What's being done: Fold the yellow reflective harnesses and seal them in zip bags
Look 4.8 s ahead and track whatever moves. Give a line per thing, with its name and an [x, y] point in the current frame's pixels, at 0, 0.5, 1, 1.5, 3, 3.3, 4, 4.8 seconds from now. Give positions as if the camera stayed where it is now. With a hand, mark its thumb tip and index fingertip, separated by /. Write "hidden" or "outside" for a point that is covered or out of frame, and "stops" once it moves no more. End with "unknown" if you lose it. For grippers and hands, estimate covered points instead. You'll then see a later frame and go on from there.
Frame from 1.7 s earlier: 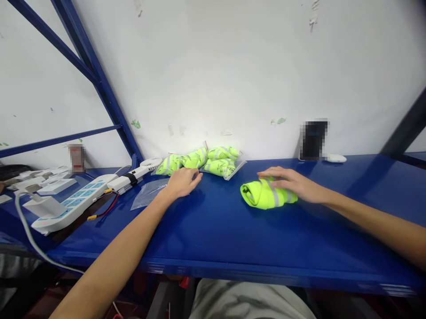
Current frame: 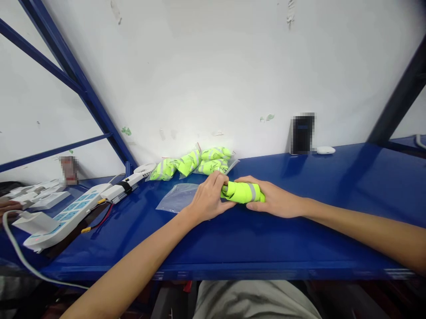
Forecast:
yellow reflective harness: [243, 192] [242, 190] [245, 204] [246, 206] [248, 223] [243, 217] [245, 221] [247, 222]
left hand: [234, 199]/[228, 186] [230, 193]/[234, 173] [232, 200]/[241, 190] [233, 197]/[237, 171] [224, 175]/[224, 165] unknown
right hand: [246, 207]/[235, 183] [244, 201]/[237, 170] [250, 181]/[247, 177] [253, 191]/[241, 172] [248, 192]/[238, 167] [236, 169]/[232, 166] [233, 186]/[224, 174] [234, 182]/[228, 175]

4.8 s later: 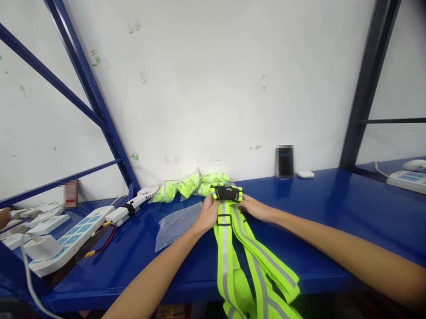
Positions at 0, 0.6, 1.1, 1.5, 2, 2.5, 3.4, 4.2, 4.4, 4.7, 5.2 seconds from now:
yellow reflective harness: [244, 241] [251, 240] [252, 239] [251, 240] [249, 242] [246, 242] [243, 248] [243, 250] [239, 250] [237, 250] [236, 249]
left hand: [224, 196]/[227, 195] [223, 194]/[225, 195] [220, 192]/[224, 194] [219, 193]/[219, 194] [219, 192]/[219, 193] [228, 200]/[226, 195] [227, 200]/[228, 198] [233, 203]/[229, 196] [230, 201]/[226, 194] [228, 203]/[224, 195] [220, 194]/[224, 197]
right hand: [231, 204]/[226, 197] [232, 201]/[230, 199] [232, 198]/[229, 194] [234, 201]/[228, 195] [237, 201]/[229, 199] [231, 200]/[230, 198] [239, 199]/[236, 195] [239, 200]/[231, 186] [233, 202]/[228, 184] [232, 203]/[226, 189] [233, 196]/[230, 189]

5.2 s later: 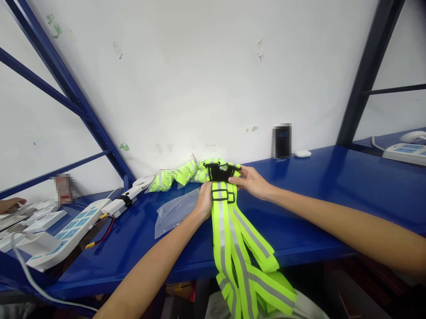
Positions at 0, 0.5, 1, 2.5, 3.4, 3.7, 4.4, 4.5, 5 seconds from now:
yellow reflective harness: [233, 230] [232, 225] [232, 225] [233, 218] [237, 219] [235, 220] [228, 221] [228, 221] [235, 221]
left hand: [216, 179]/[220, 182] [231, 189]/[228, 183] [231, 190]/[228, 180] [234, 190]/[234, 187] [231, 184]/[234, 182] [237, 192]/[234, 186] [230, 190]/[226, 182] [230, 191]/[226, 183] [226, 185]/[224, 178]
right hand: [228, 180]/[225, 173] [233, 171]/[229, 158] [241, 178]/[224, 173] [239, 177]/[231, 164] [238, 176]/[224, 176] [242, 174]/[227, 169] [233, 188]/[222, 179] [230, 187]/[222, 169] [233, 187]/[224, 174]

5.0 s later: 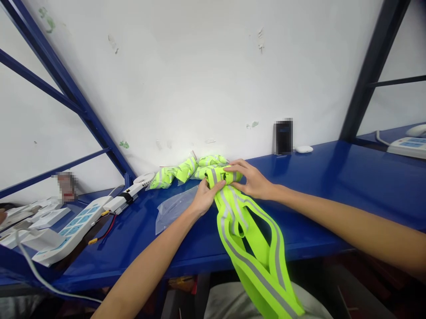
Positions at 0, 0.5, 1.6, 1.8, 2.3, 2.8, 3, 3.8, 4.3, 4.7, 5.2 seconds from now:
yellow reflective harness: [234, 217] [230, 215] [228, 202] [229, 204] [229, 201] [228, 197] [229, 196] [228, 194] [224, 185] [225, 191] [226, 191]
left hand: [225, 182]/[223, 174] [223, 186]/[220, 174] [225, 185]/[225, 180] [225, 186]/[226, 178] [227, 186]/[212, 165] [219, 178]/[212, 164] [221, 179]/[214, 164] [220, 178]/[206, 160] [222, 180]/[220, 175] [224, 181]/[222, 178] [229, 189]/[224, 176]
right hand: [233, 183]/[223, 171] [232, 169]/[219, 169] [234, 176]/[225, 167] [234, 183]/[224, 169] [231, 178]/[225, 167] [236, 181]/[225, 158] [233, 183]/[226, 157] [229, 176]/[227, 167] [232, 169]/[230, 160] [230, 177]/[229, 164] [233, 178]/[229, 169]

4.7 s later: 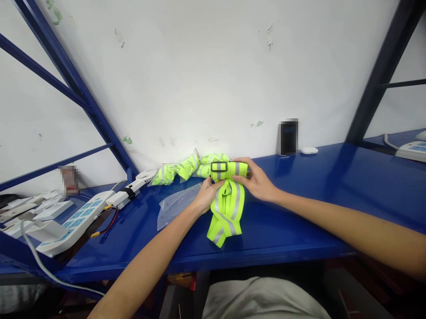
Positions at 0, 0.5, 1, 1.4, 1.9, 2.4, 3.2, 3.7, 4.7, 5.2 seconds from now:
yellow reflective harness: [228, 190] [229, 189] [230, 189] [228, 187] [228, 185] [229, 179] [229, 181] [233, 174] [237, 190] [234, 193]
left hand: [227, 179]/[225, 176] [233, 187]/[227, 175] [230, 189]/[223, 169] [227, 178]/[221, 166] [227, 179]/[223, 167] [236, 186]/[235, 183] [223, 178]/[236, 185] [225, 183]/[239, 182] [232, 182]/[233, 188] [227, 179]/[228, 187]
right hand: [234, 176]/[233, 162] [237, 177]/[234, 168] [236, 181]/[235, 176] [234, 178]/[230, 162] [231, 182]/[230, 163] [237, 177]/[233, 163] [241, 183]/[224, 172] [235, 173]/[231, 174] [238, 180]/[228, 176] [233, 202]/[224, 185]

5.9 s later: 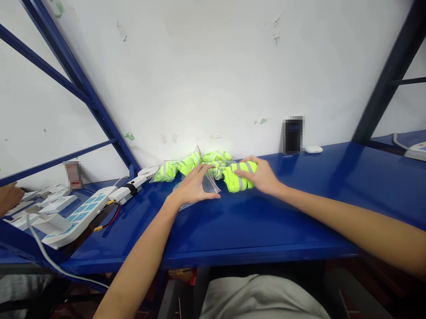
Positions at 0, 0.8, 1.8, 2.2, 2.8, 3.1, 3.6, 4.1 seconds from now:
yellow reflective harness: [240, 175] [237, 184] [210, 191] [214, 213] [221, 205] [218, 203] [208, 206] [211, 207]
clear zip bag: [198, 189] [203, 191] [217, 193] [221, 206] [230, 200] [225, 197] [215, 201] [217, 202]
left hand: [220, 197]/[217, 167] [240, 202]/[244, 171] [248, 207]/[253, 175] [256, 186]/[259, 167] [240, 174]/[231, 190] [230, 174]/[227, 183] [231, 173]/[229, 180] [234, 179]/[234, 183]
right hand: [235, 171]/[240, 165] [234, 175]/[234, 173] [229, 193]/[221, 187] [227, 200]/[222, 187] [242, 171]/[249, 183] [238, 181]/[242, 187] [232, 185]/[234, 188] [233, 187]/[237, 190]

